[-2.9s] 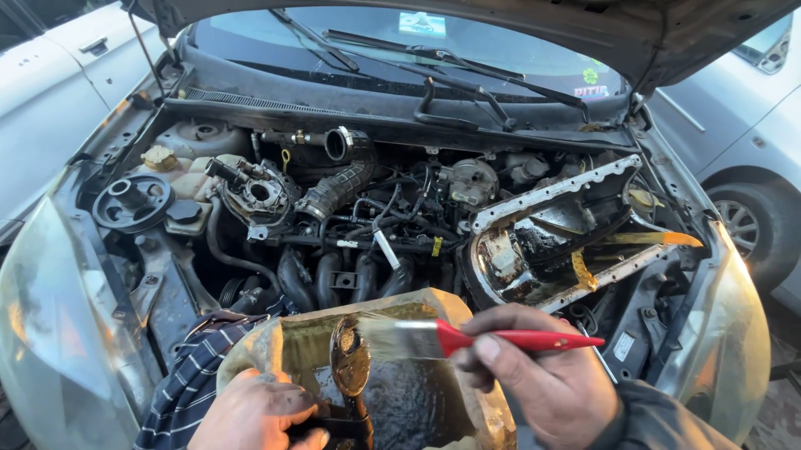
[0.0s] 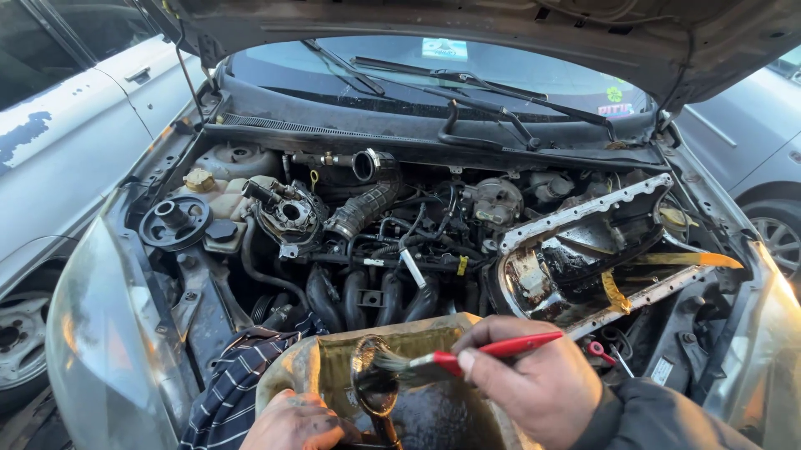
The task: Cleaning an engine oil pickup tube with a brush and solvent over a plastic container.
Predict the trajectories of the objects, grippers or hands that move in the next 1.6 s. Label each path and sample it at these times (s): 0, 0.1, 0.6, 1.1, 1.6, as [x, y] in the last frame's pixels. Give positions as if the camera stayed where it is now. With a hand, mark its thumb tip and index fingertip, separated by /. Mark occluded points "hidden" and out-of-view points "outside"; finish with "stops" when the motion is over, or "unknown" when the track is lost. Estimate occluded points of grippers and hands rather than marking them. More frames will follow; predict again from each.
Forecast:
red-handled paintbrush: [466, 357] [494, 346] [489, 383] [425, 437] [504, 359]
metal oil pickup tube with round strainer: hidden [381, 418] [381, 404] [365, 407] [359, 413]
right hand: [474, 351]/[466, 353] [480, 354]/[471, 357] [495, 379]/[475, 371] [426, 443]/[424, 410] [495, 386]/[479, 373]

